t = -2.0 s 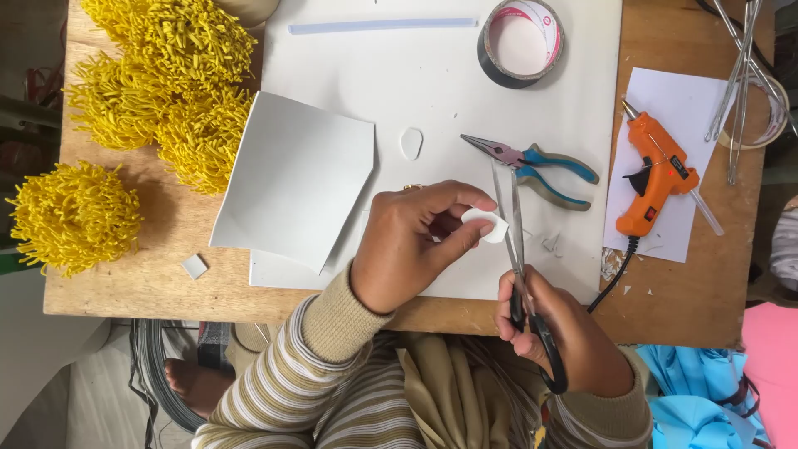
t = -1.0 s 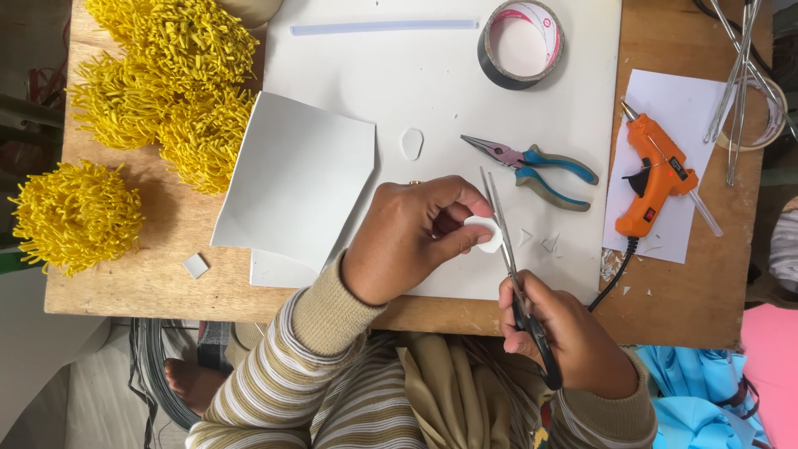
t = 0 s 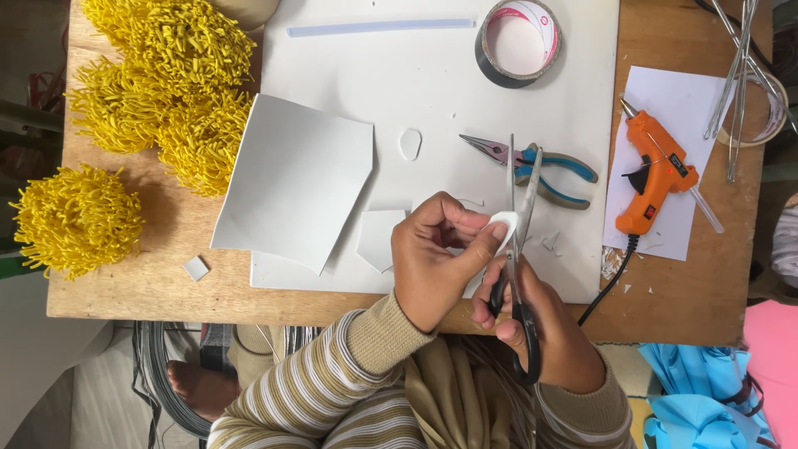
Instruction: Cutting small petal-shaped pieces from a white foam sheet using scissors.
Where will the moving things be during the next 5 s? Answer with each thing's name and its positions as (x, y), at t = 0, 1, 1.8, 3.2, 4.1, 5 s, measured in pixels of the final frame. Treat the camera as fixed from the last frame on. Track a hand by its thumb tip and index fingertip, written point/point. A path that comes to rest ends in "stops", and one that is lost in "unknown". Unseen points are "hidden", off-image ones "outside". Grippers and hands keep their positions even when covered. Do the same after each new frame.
black-handled scissors: (515, 268) (520, 278) (571, 267) (486, 323) (479, 314) (481, 306)
white foam petal: (501, 229) (496, 234) (409, 138) stops
angular white foam offcut: (379, 237) (379, 237) (379, 237) (451, 244) (456, 246) (454, 239)
left hand: (499, 226)/(481, 232) (495, 234)/(487, 229) (387, 110)/(396, 98) (457, 235)/(439, 212) (467, 275)/(446, 217) (461, 265)/(435, 193)
right hand: (504, 326)/(483, 290) (503, 320)/(511, 313) (545, 307)/(547, 291) (490, 389)/(469, 350) (460, 375)/(467, 343) (467, 353)/(480, 340)

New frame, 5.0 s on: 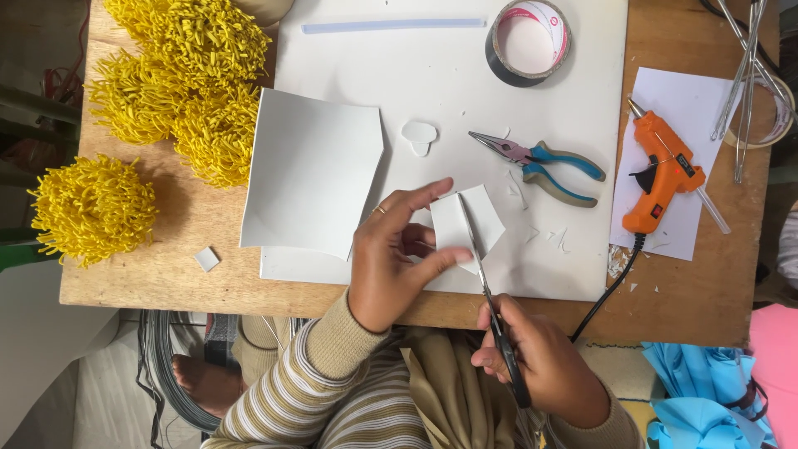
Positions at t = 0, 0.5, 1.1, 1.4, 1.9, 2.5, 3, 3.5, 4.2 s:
black-handled scissors: (489, 299) (487, 302) (495, 294) (554, 293) (549, 299) (508, 305) (508, 303) (511, 304) (516, 296)
angular white foam offcut: (466, 227) (463, 242) (423, 231) (421, 226) (417, 217) (412, 206) stops
small white foam petal piece: hidden hidden (471, 171) (471, 171) (487, 191) (483, 253) (480, 254) (485, 253) (496, 261)
left hand: (471, 256)/(447, 185) (448, 236)/(443, 215) (419, 215)/(415, 204) (433, 183)/(459, 158) (474, 199)/(480, 188) (475, 259)/(480, 238) (463, 239)/(482, 233) (476, 260)/(477, 244) (500, 265)/(495, 247)
right hand: (474, 345)/(487, 334) (474, 358)/(484, 337) (486, 344)/(487, 328) (532, 355)/(538, 324) (543, 365)/(522, 325) (497, 358)/(501, 338) (498, 350)/(501, 338) (497, 354)/(503, 336) (512, 361)/(495, 331)

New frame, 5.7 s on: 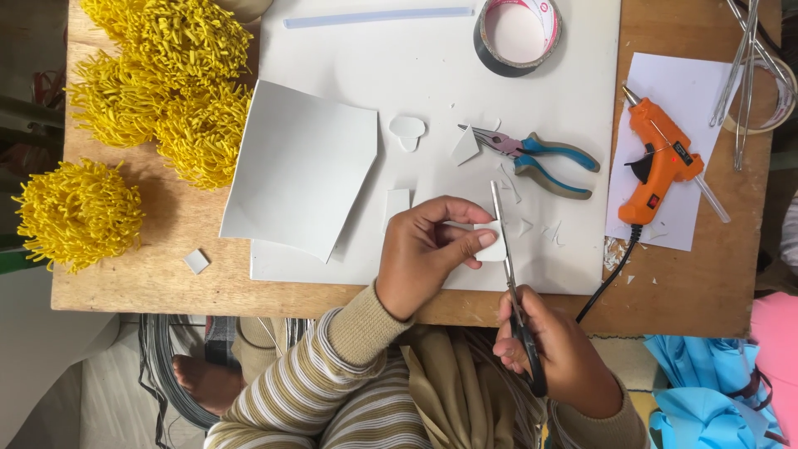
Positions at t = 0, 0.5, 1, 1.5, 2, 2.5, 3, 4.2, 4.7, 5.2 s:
black-handled scissors: (512, 287) (526, 274) (532, 265) (527, 268) (515, 273) (511, 273) (507, 279) (534, 266) (568, 259) (559, 272)
small white foam petal piece: (489, 242) (503, 230) (510, 222) (480, 200) (488, 229) (482, 228) (481, 248) (454, 203) (396, 113) (396, 113)
left hand: (492, 236)/(487, 222) (516, 233)/(498, 201) (514, 251)/(501, 203) (472, 195)/(484, 183) (491, 230)/(479, 203) (488, 227)/(472, 204) (491, 243)/(485, 236) (452, 200)/(453, 194) (387, 116)/(378, 94) (465, 150)/(449, 153)
right hand: (493, 334)/(503, 325) (513, 331)/(503, 302) (506, 309)/(517, 303) (512, 328)/(508, 303) (501, 336)/(498, 308) (496, 327)/(504, 315) (503, 344)/(493, 312) (519, 312)/(522, 303) (549, 304)/(552, 298) (539, 335)/(540, 299)

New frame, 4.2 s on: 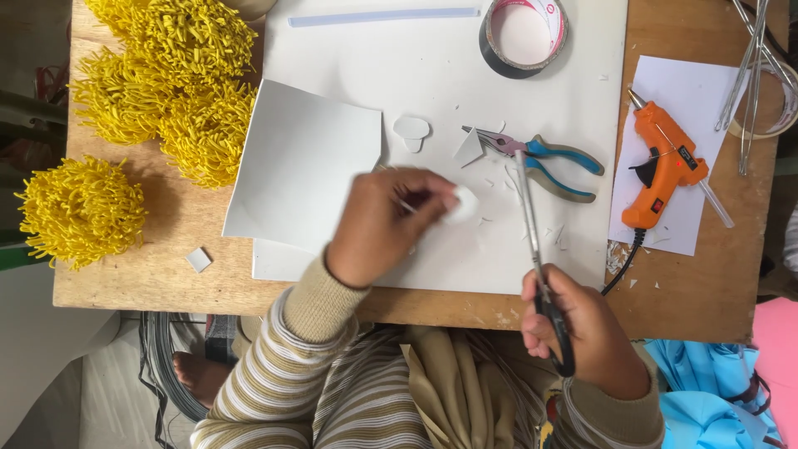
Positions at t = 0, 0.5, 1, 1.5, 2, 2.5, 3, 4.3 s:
black-handled scissors: (539, 268) (573, 262) (564, 274) (528, 282) stops
small white foam petal piece: (460, 205) (402, 112) stops
small white foam petal piece: (469, 148) (469, 148) (473, 144) (513, 213) (522, 235) (529, 227) (521, 228) (521, 250)
left hand: (458, 201)/(458, 195) (393, 115)/(384, 93) (470, 150)/(454, 153) (496, 211)/(497, 204) (515, 229)/(522, 222) (520, 235)/(505, 231) (515, 236)/(499, 231) (514, 253)/(512, 251)
right hand: (522, 314)/(526, 306) (553, 307)/(556, 301) (542, 338)/(543, 301) (515, 348)/(507, 307) (516, 337)/(510, 311) (511, 336)/(512, 308) (515, 338)/(515, 316) (523, 341)/(513, 311)

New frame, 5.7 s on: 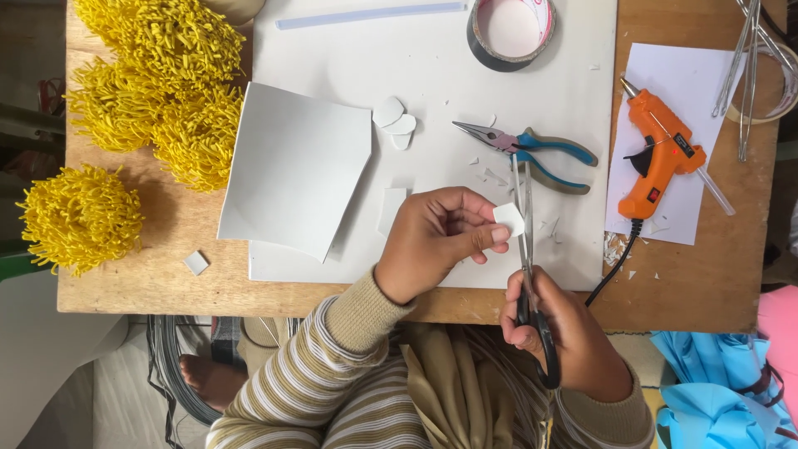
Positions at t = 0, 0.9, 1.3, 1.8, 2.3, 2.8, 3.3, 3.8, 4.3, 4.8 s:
black-handled scissors: (527, 269) (522, 274) (526, 271) (516, 280) (514, 283) (521, 277) (574, 267) (587, 284) (543, 298) (541, 298)
angular white foam offcut: (391, 208) (391, 208) (391, 208) (391, 208) (391, 208) (391, 208) (391, 208) (385, 229) (423, 220) (426, 232)
small white foam petal piece: (509, 221) (502, 243) (491, 227) (487, 243) (488, 246) (478, 222) (407, 105) stops
left hand: (506, 234)/(496, 227) (503, 244)/(490, 249) (484, 226)/(480, 229) (482, 237)/(486, 237) (478, 240)/(490, 236) (475, 214)/(477, 209) (353, 97)/(365, 101) (385, 226)/(381, 198) (424, 201)/(419, 180) (445, 232)/(445, 179)
right hand: (506, 317)/(512, 308) (509, 329)/(505, 308) (513, 319)/(518, 314) (502, 339)/(508, 319) (503, 341)/(510, 321) (508, 333)/(518, 319) (552, 313)/(553, 304) (576, 351)/(555, 308) (547, 374)/(508, 314) (543, 379)/(501, 311)

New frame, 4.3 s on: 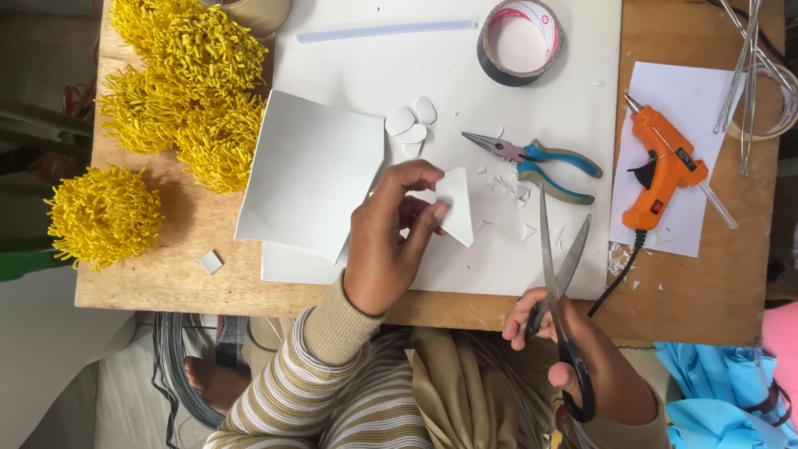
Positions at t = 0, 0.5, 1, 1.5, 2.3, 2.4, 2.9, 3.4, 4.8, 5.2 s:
black-handled scissors: (554, 299) (551, 299) (515, 305) (501, 288) (483, 299) (488, 300) (489, 296) (485, 290) (512, 270) (512, 271)
angular white foam offcut: (455, 205) (456, 218) (425, 202) (466, 247) (471, 250) (469, 250) (470, 261) (460, 252) (487, 221) (482, 214)
left hand: (440, 202)/(436, 182) (459, 232)/(461, 181) (438, 210)/(405, 172) (465, 241)/(455, 224) (475, 249)/(457, 223) (475, 256)/(457, 224) (484, 274)/(465, 238) (479, 265)/(461, 233) (497, 238)/(484, 212) (494, 235)/(482, 215)
right hand: (558, 372)/(518, 317) (554, 377)/(512, 313) (520, 380)/(484, 321) (498, 353)/(476, 317) (465, 355)/(469, 327) (475, 362)/(470, 322) (470, 345)/(476, 324) (468, 336)/(477, 326) (497, 330)/(490, 302) (490, 328)/(492, 302)

